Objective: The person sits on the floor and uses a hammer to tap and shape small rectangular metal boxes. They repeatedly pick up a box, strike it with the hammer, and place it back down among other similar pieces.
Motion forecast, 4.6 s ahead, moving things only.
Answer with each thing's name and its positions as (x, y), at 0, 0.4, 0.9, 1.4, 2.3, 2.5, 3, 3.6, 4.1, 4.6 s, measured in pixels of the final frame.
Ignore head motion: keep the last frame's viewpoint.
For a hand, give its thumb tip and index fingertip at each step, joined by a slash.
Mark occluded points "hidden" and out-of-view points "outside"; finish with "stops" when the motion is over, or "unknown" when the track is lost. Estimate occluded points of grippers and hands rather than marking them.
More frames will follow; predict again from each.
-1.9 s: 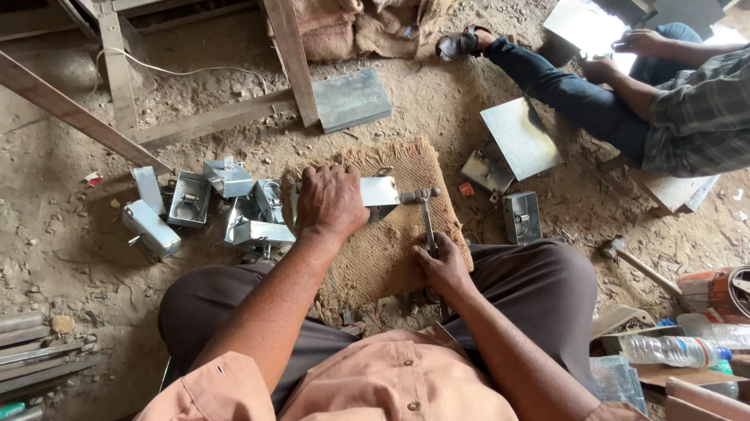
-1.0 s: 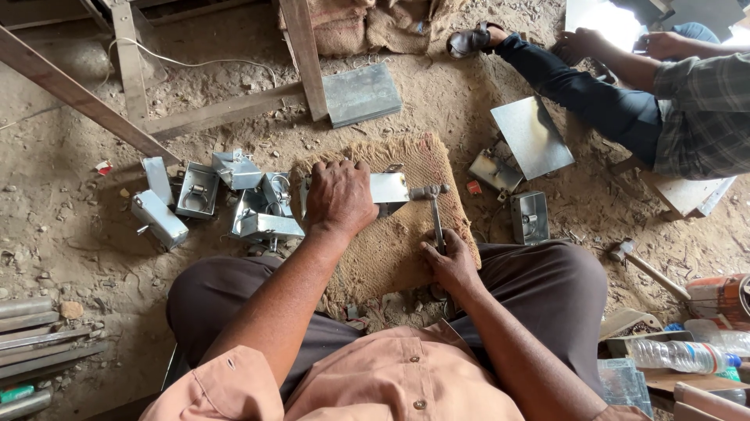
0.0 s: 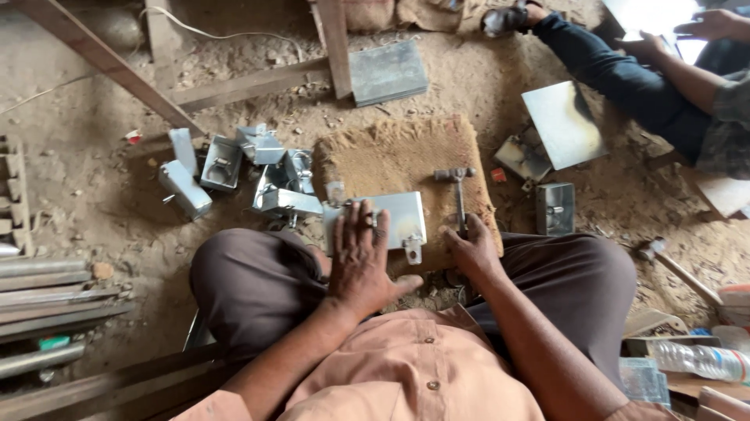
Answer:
small ball-peen hammer: (459, 196) (459, 196) (457, 195) (457, 197) (495, 189) (451, 215) (457, 200) (502, 198) (504, 147) (495, 165)
rectangular metal box with tabs and pin: (377, 222) (374, 224) (376, 218) (381, 172) (375, 176) (376, 179) (375, 179) (379, 177) (427, 207) (429, 206)
left hand: (420, 277)/(379, 205) (389, 247)/(364, 241) (368, 209)/(361, 226) (370, 189)/(360, 189) (358, 204)/(356, 209) (361, 207)/(356, 207) (363, 205)/(357, 208) (362, 195)/(363, 198) (399, 221)/(414, 239) (399, 222)/(415, 237)
right hand: (442, 226)/(447, 221) (442, 227)/(447, 220) (440, 227)/(445, 220) (444, 228)/(447, 221) (500, 239)/(506, 200) (469, 260)/(467, 222) (477, 243)/(472, 209) (492, 242)/(495, 215) (508, 209)/(510, 180) (512, 219)/(513, 172)

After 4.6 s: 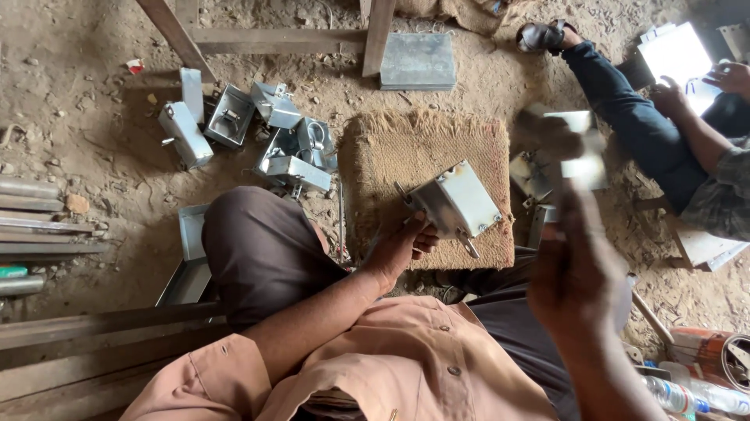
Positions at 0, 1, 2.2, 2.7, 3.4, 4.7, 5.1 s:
small ball-peen hammer: (560, 173) (500, 177) (508, 181) (495, 186) (492, 185) stops
left hand: (422, 212)/(432, 231) (422, 217)/(434, 234) (422, 220)/(428, 215) (424, 220)/(427, 224) (427, 220)/(427, 222) (427, 220)/(428, 225) (423, 219)/(430, 231)
right hand: (562, 229)/(580, 183) (519, 229)/(516, 183) (507, 202)/(496, 201) (475, 205)/(476, 207) (475, 206)/(475, 206) (474, 211)/(475, 206) (469, 213)/(472, 202)

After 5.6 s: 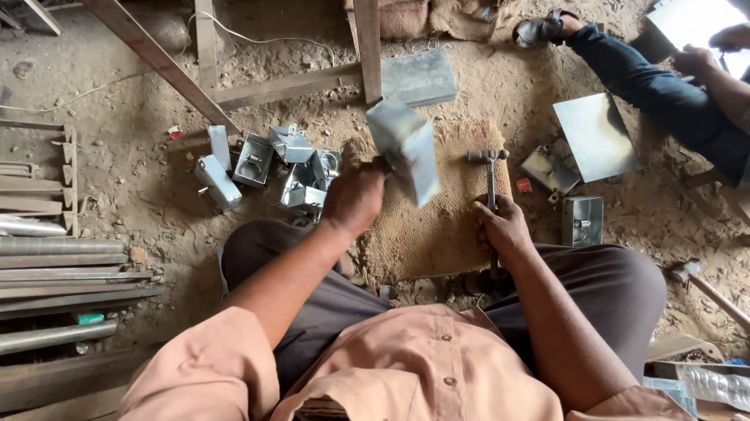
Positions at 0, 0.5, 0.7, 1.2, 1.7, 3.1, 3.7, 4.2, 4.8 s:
small ball-peen hammer: (490, 180) (490, 179) (517, 169) (559, 204) (532, 221) (500, 219) (449, 209) (387, 181) (404, 175)
rectangular metal box with tabs and pin: (403, 146) (427, 162) (435, 169) (436, 176) (435, 172) (365, 200) (330, 234) (330, 235) (338, 240)
left hand: (385, 165)/(390, 164) (423, 198)/(403, 187) (415, 196)/(409, 208) (419, 197)/(426, 205) (416, 196)/(423, 202) (364, 205)/(364, 188) (342, 222)/(336, 227) (343, 224)/(342, 225) (346, 229)/(342, 231)
right hand: (476, 203)/(476, 204) (489, 201)/(480, 197) (513, 201)/(504, 191) (557, 247)/(567, 219) (525, 253)/(532, 222) (494, 252)/(490, 245) (466, 249)/(466, 220) (416, 207)/(412, 191) (423, 219)/(410, 183)

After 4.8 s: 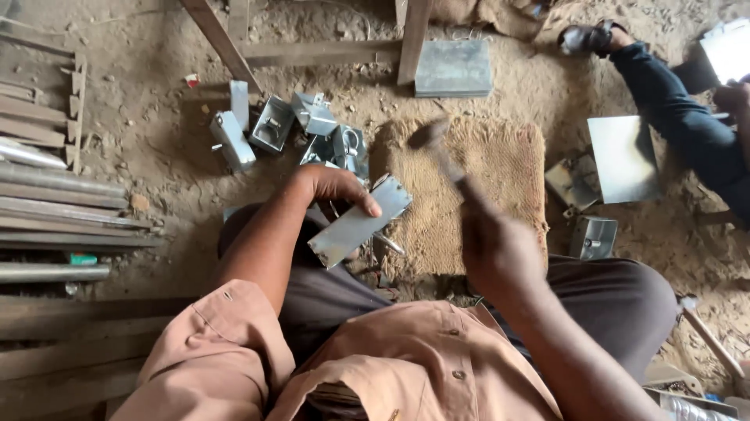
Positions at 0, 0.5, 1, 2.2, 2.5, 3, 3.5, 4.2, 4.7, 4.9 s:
small ball-peen hammer: (449, 166) (430, 204) (451, 184) (526, 186) (513, 136) (512, 112) (480, 131) (500, 182) (501, 183) (495, 180)
rectangular metal box with tabs and pin: (360, 222) (358, 217) (361, 214) (427, 167) (431, 170) (446, 171) (449, 172) (367, 134) (264, 106) (270, 104)
left hand: (371, 211)/(363, 214) (376, 208)/(367, 212) (374, 208)/(366, 210) (443, 218)/(418, 143) (439, 219)/(420, 145) (449, 221)/(430, 149) (452, 211)/(435, 155) (359, 131)/(350, 120) (256, 65)/(261, 72) (406, 178)/(424, 141)
right hand: (459, 214)/(452, 176) (452, 234)/(449, 197) (463, 222)/(466, 187) (529, 230)/(531, 202) (538, 192)/(546, 141) (517, 171)/(518, 124) (510, 181)/(505, 134) (487, 206)/(487, 199) (488, 208)/(487, 204) (483, 205)/(483, 204)

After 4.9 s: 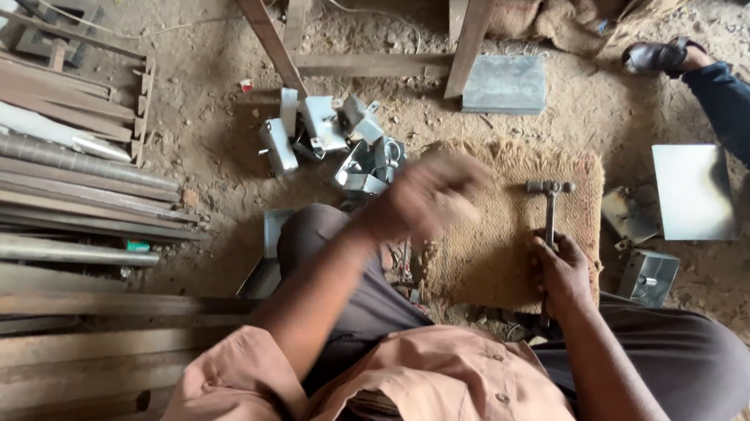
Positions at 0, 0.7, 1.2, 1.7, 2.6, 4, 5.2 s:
small ball-peen hammer: (550, 214) (527, 229) (551, 227) (551, 227) (551, 227) (551, 227) (576, 237)
rectangular metal box with scorched corners: hidden hidden hidden (661, 395) (643, 389) (483, 207) (482, 215)
left hand: (468, 214)/(489, 179) (482, 209)/(504, 163) (638, 292)/(667, 268) (587, 303)/(588, 273) (585, 303)/(580, 274) (506, 221)/(495, 187) (484, 257)/(481, 190)
right hand: (536, 239)/(535, 238) (512, 273)/(520, 248) outside (650, 383)/(641, 385) (623, 384)/(620, 387) (500, 268)/(500, 246) (565, 290)/(559, 280)

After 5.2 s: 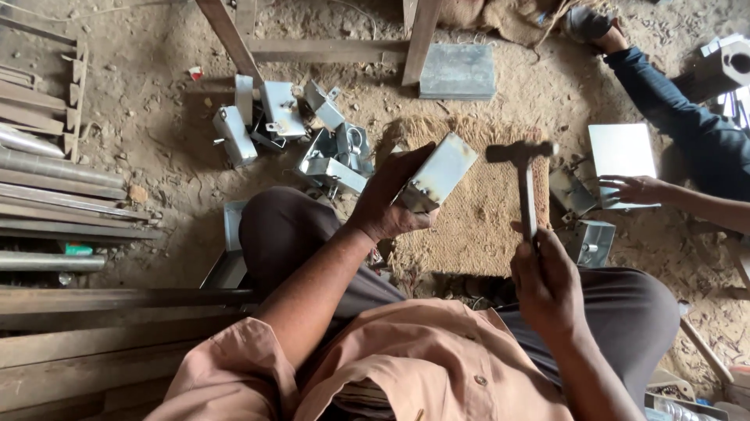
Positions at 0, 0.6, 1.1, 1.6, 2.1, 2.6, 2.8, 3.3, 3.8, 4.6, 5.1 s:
small ball-peen hammer: (526, 191) (478, 216) (489, 193) (497, 208) (494, 206) (496, 205) (497, 203) (574, 149) (573, 146) (594, 158) (504, 191)
left hand: (441, 217)/(435, 148) (448, 224)/(446, 154) (431, 223)/(430, 153) (443, 207)/(452, 160) (451, 205)/(449, 158) (447, 207)/(439, 145) (445, 208)/(437, 147) (431, 214)/(438, 147) (432, 222)/(436, 151) (438, 227)/(438, 157) (441, 221)/(443, 156)
right hand: (518, 242)/(512, 234) (499, 268)/(501, 268) (500, 247)/(504, 252) (479, 235)/(475, 247) (476, 236)/(472, 246) (474, 234)/(470, 245) (476, 231)/(472, 245) (550, 228)/(568, 189) (542, 220)/(560, 184) (559, 221)/(578, 183) (514, 247)/(521, 211)

